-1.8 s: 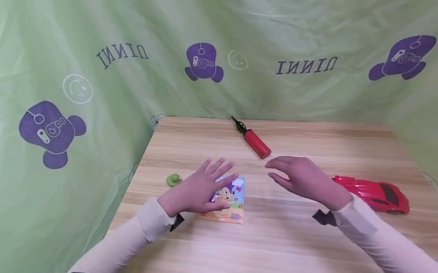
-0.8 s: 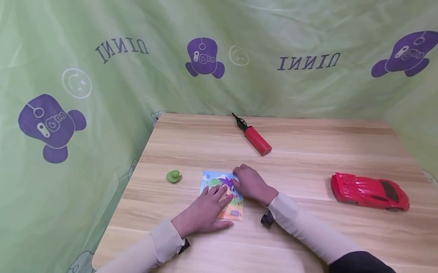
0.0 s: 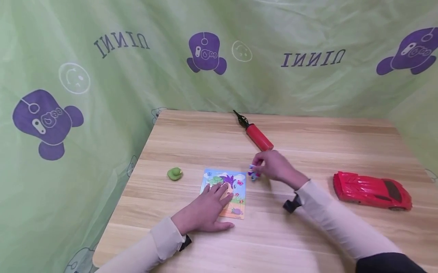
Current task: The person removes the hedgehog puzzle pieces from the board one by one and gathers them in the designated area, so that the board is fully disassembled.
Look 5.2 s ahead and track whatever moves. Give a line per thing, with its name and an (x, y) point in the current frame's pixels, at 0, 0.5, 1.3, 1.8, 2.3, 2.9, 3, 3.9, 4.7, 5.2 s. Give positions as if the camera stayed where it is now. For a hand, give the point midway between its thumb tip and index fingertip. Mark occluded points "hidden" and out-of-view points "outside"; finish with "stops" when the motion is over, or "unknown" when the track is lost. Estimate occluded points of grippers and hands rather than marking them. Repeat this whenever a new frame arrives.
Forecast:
puzzle piece with cloud and pink butterfly: (253, 173) (299, 175) stops
puzzle piece with purple head spikes: (227, 179) (227, 179) (227, 179) (224, 179) (224, 180) (276, 169) (277, 172) hidden (276, 174) (276, 174)
left hand: (234, 211) (233, 209) (230, 206) (229, 218) (230, 221) (230, 218) (230, 218) (229, 214) (231, 217) (230, 219)
right hand: (254, 171) (299, 172) (248, 170) (223, 176) (224, 180) (277, 167) (278, 170) (244, 174) (209, 178) (210, 176)

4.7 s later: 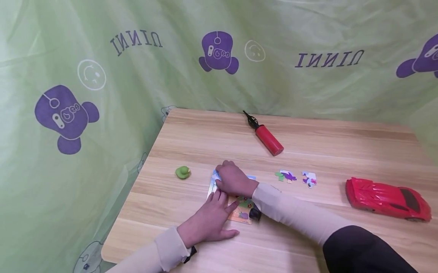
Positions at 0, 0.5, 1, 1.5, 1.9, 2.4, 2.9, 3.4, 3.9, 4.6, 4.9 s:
puzzle piece with sky and green treetop: (218, 178) (222, 177) (260, 173) (265, 174) stops
puzzle piece with hedgehog nose and flower: (246, 197) (246, 197) (246, 197) (246, 197) (246, 197) (243, 198) (243, 196) (246, 192) (293, 192) (315, 197) (314, 197)
right hand: (217, 177) (219, 176) (257, 169) (262, 166) (256, 177) (242, 197) (243, 197) (245, 192) (292, 191) (315, 200) (316, 196)

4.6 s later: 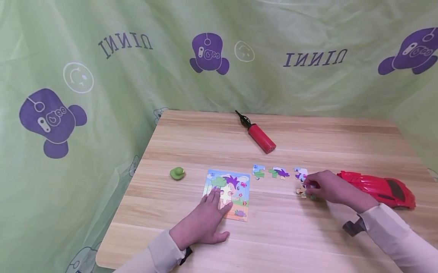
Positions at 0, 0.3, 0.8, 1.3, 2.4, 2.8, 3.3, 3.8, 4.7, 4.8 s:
puzzle piece with hedgehog face: (227, 193) (227, 193) (227, 193) (223, 195) (254, 183) (284, 192) (283, 189) stops
right hand: (306, 194) (307, 191) (265, 188) (223, 190) (246, 183) (281, 190) (282, 185) (278, 180) (214, 191) (213, 194)

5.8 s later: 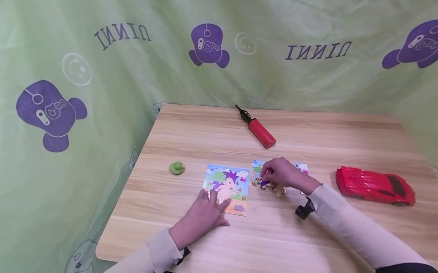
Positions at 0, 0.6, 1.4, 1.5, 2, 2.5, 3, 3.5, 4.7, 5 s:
puzzle piece with grass and purple stone: (238, 206) (238, 206) (238, 204) (237, 201) (275, 191) (313, 206) stops
peach puzzle piece with hedgehog feet: (227, 207) (227, 207) (227, 207) (227, 207) (227, 207) (227, 207) (227, 207) (226, 207) (268, 200) (277, 211)
left hand: (230, 214) (230, 212) (225, 209) (225, 209) (225, 209) (225, 210) (224, 211) (215, 213) (214, 217) (215, 217)
right hand: (262, 179) (244, 190) (237, 201) (235, 199) (278, 194) (316, 210) (304, 198) (230, 203) (269, 202) (283, 210)

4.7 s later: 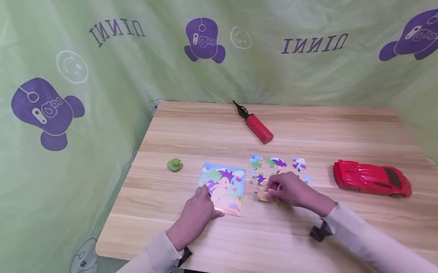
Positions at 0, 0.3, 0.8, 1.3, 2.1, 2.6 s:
peach puzzle piece with hedgehog feet: (265, 195) (274, 206) stops
orange puzzle piece with red apples: hidden hidden hidden (211, 201) (252, 190) (255, 201)
left hand: (212, 212) (213, 212) (214, 211) (215, 195) (218, 198) (218, 199)
right hand: (267, 197) (280, 205) (240, 197) (210, 195) (251, 189) (254, 196)

